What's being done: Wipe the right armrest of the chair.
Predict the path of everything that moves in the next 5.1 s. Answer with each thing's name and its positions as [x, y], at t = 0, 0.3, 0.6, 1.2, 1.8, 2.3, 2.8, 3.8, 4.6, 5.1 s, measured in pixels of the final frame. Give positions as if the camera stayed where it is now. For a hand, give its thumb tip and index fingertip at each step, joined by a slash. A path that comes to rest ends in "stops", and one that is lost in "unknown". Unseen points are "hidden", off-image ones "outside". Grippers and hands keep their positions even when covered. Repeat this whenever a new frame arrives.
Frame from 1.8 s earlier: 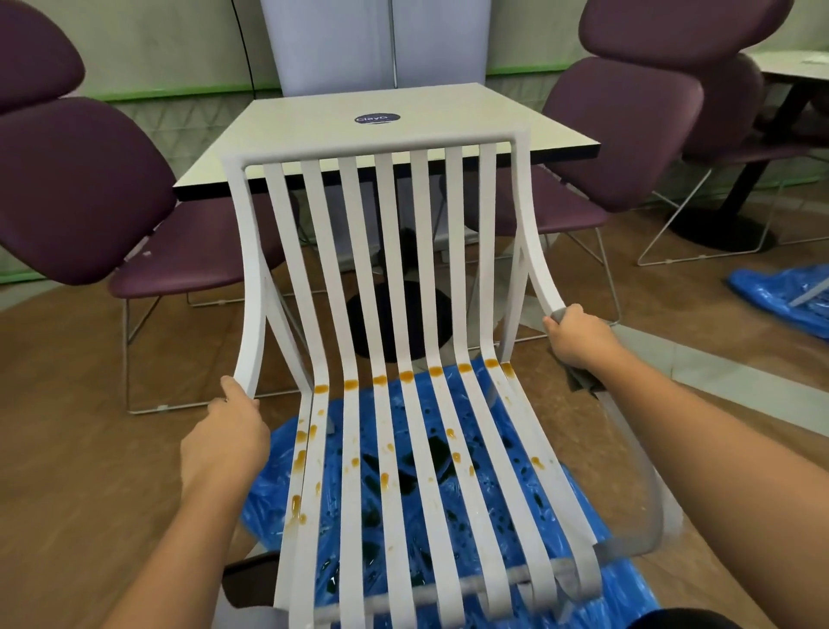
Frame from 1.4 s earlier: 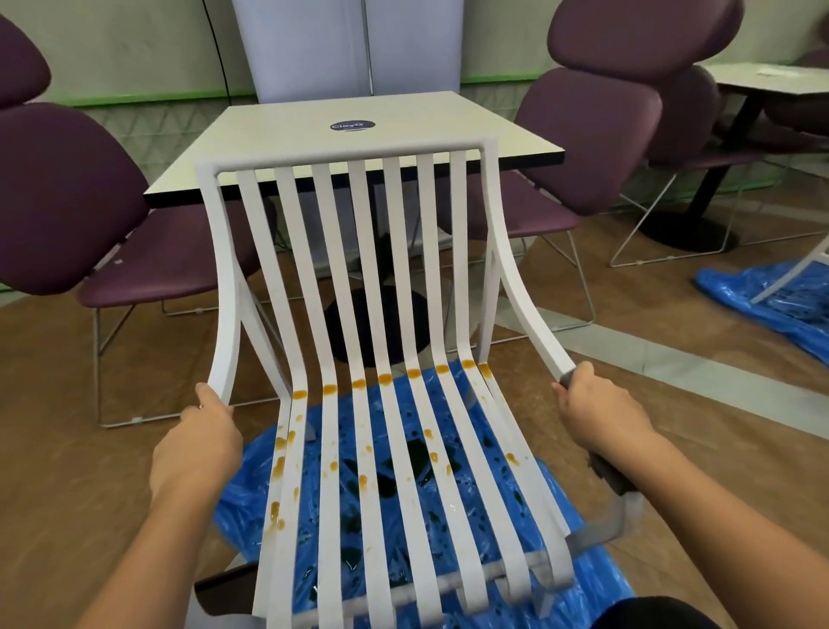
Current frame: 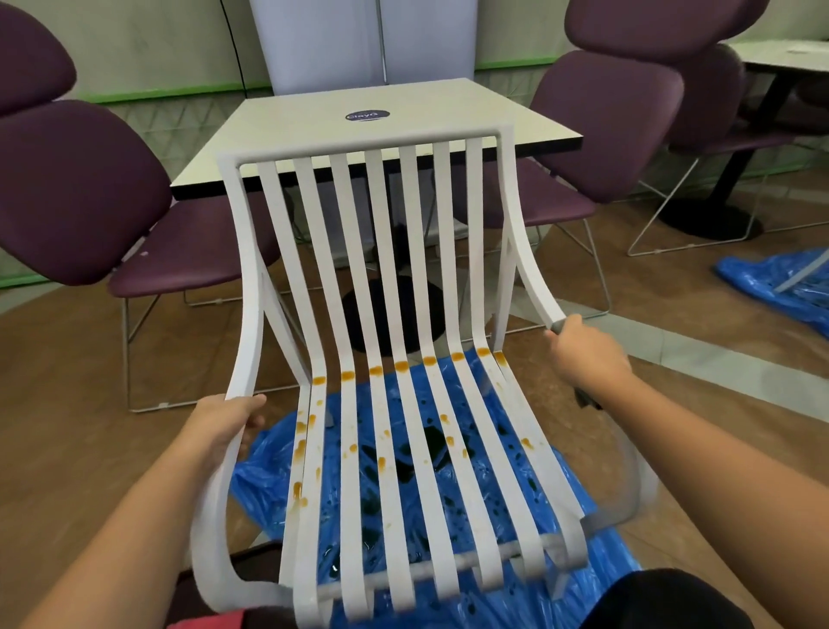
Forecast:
grey cleaning cloth: [582, 389] [593, 402] [558, 354] [536, 315] [552, 329] [609, 441] [623, 413] [424, 607] [415, 618] [394, 619]
left hand: [262, 401]/[253, 413] [264, 399]/[241, 371] [259, 397]/[248, 370] [256, 398]/[247, 373] [259, 381]/[245, 381] [272, 478]/[263, 454] [348, 535]/[357, 533] [383, 574]/[391, 571] [390, 586]/[406, 581] [384, 603]/[386, 573]
right hand: [551, 330]/[563, 338] [553, 335]/[568, 346] [530, 294]/[544, 307] [525, 255]/[530, 269] [554, 325]/[558, 325] [585, 360]/[591, 374] [642, 365]/[626, 390] [444, 572]/[414, 571] [423, 598]/[406, 564] [422, 612]/[399, 576]

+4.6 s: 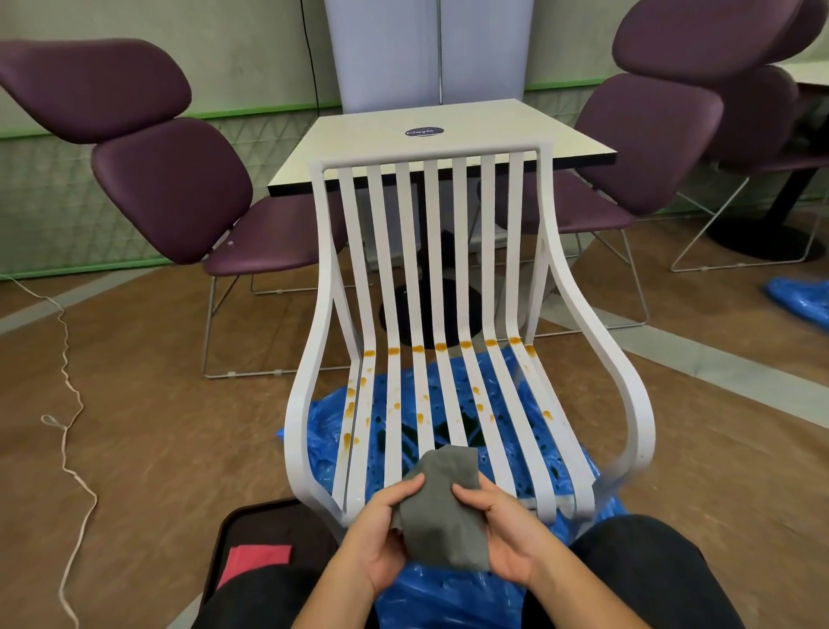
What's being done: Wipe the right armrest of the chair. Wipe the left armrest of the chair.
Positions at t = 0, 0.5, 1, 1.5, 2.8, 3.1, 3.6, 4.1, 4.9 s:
grey cleaning cloth: [444, 510] [428, 508] [431, 525] [438, 503] [418, 473] [430, 473] [431, 457] [372, 413] [237, 368]
left hand: [427, 480]/[438, 486] [422, 492]/[423, 481] [438, 512]/[431, 503] [423, 510]/[416, 486] [382, 471]/[394, 467] [391, 444]/[382, 466] [386, 408]/[445, 428] [363, 407]/[368, 394] [224, 371]/[225, 361]
right hand: [452, 496]/[439, 476] [450, 502]/[433, 481] [448, 506]/[436, 493] [448, 498]/[441, 472] [465, 458]/[438, 466] [455, 453]/[444, 462] [458, 448]/[447, 414] [448, 436]/[442, 423] [415, 431]/[425, 430]

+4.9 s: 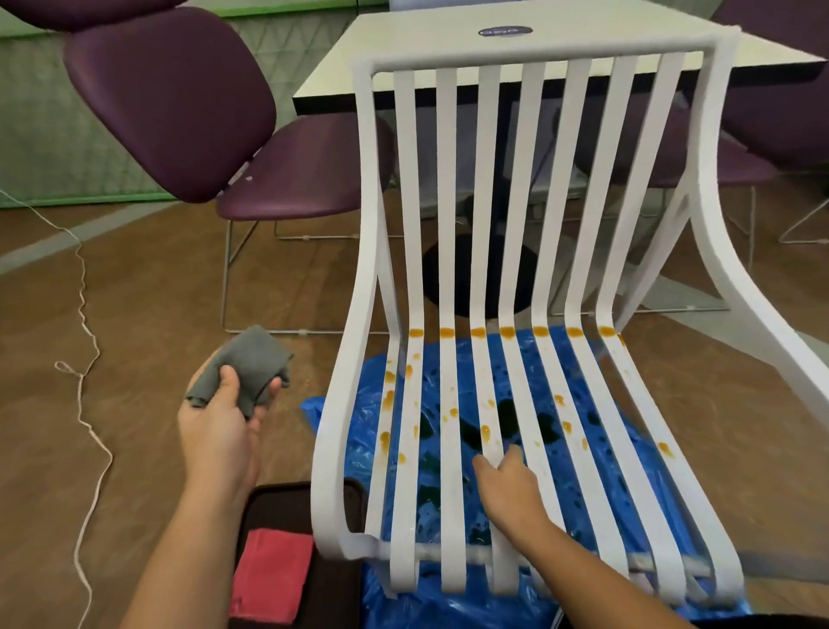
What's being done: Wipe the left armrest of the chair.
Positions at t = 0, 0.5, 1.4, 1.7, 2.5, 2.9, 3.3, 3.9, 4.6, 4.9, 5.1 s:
grey cleaning cloth: [246, 367] [316, 360] [384, 354] [385, 380] [388, 372] [382, 429] [383, 430] [388, 371] [381, 456] [386, 443] [390, 402]
left hand: [228, 371]/[230, 357] [345, 418]/[344, 409] [403, 368]/[391, 350] [401, 402]/[394, 375] [404, 401]/[401, 367] [393, 451]/[391, 423] [390, 455]/[394, 421] [397, 401]/[400, 366] [389, 478]/[378, 439] [404, 488]/[369, 426] [415, 438]/[381, 386]
right hand: [482, 457]/[494, 455] [481, 520]/[490, 514] [485, 523]/[490, 524] [485, 520]/[490, 525] [484, 524]/[488, 526] [487, 524]/[488, 528] [487, 524]/[489, 531] [484, 536]/[490, 524] stops

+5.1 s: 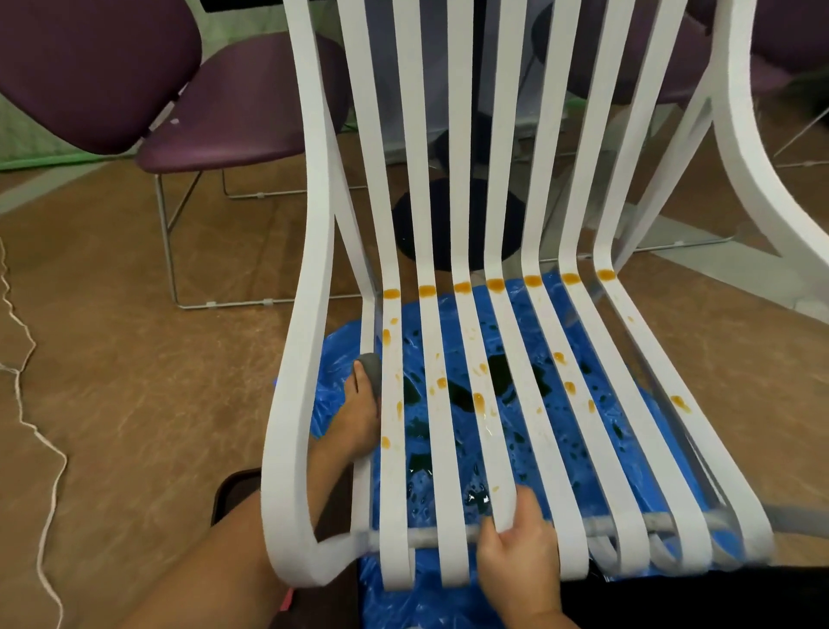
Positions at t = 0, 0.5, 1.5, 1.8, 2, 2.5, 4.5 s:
grey cleaning cloth: [369, 375] [369, 307] [362, 450] [358, 483] [361, 446] [366, 328] [354, 482]
left hand: [401, 411]/[357, 358] [378, 341]/[361, 301] [365, 481]/[353, 447] [376, 495]/[368, 503] [375, 441]/[379, 453] [377, 332]/[377, 347] [373, 498]/[369, 489]

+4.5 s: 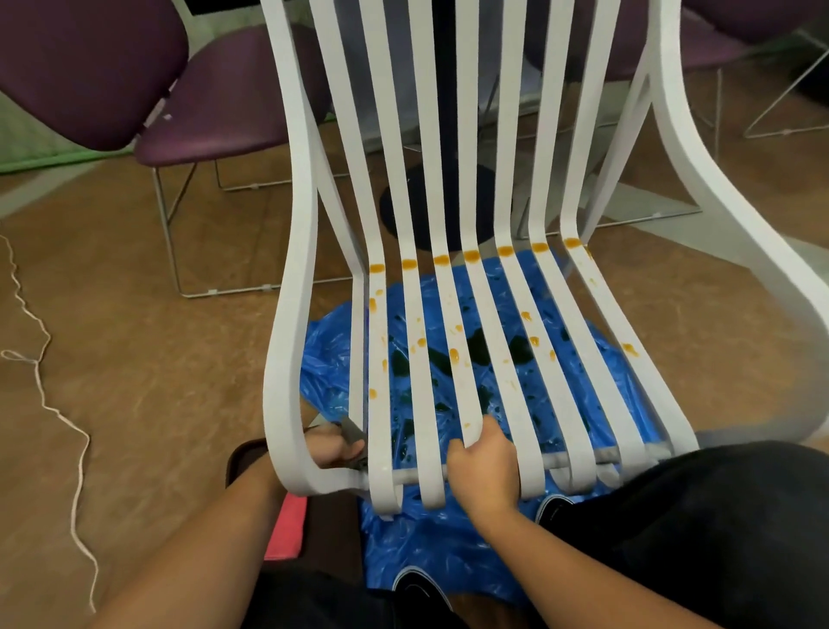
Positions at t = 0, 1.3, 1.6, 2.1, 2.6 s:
grey cleaning cloth: [348, 433] [355, 282] [354, 318] [354, 422] [353, 439]
left hand: [365, 445]/[362, 441] [362, 292]/[357, 297] [360, 323]/[351, 335] [364, 439]/[358, 439] [354, 470]/[359, 468]

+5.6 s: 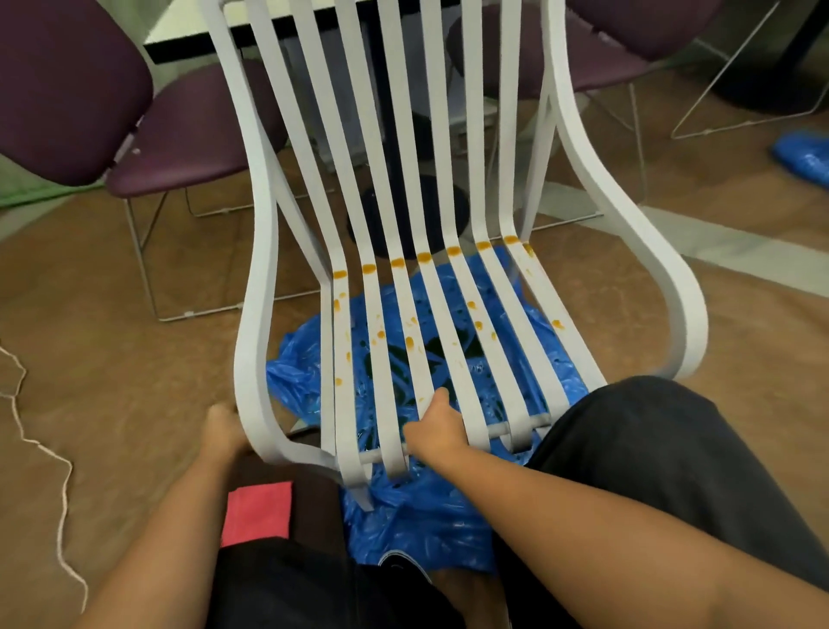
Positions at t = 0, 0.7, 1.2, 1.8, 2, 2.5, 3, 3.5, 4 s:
grey cleaning cloth: hidden [389, 357] [371, 347] [382, 338] [378, 342] [388, 355] [385, 362] [388, 345] [406, 358]
left hand: [257, 417]/[247, 414] [404, 365]/[405, 336] [389, 362]/[376, 323] [346, 332]/[390, 338] [361, 344]/[366, 331] [387, 348]/[390, 328] [387, 347]/[384, 324] [345, 341]/[341, 337] [375, 353]/[401, 345]
right hand: [414, 427]/[429, 404] [397, 313]/[394, 341] [368, 357]/[383, 348] [380, 308]/[375, 316] [386, 310]/[377, 318] [362, 332]/[378, 329] [367, 323]/[367, 343] [406, 307]/[395, 310] [395, 341]/[390, 329]

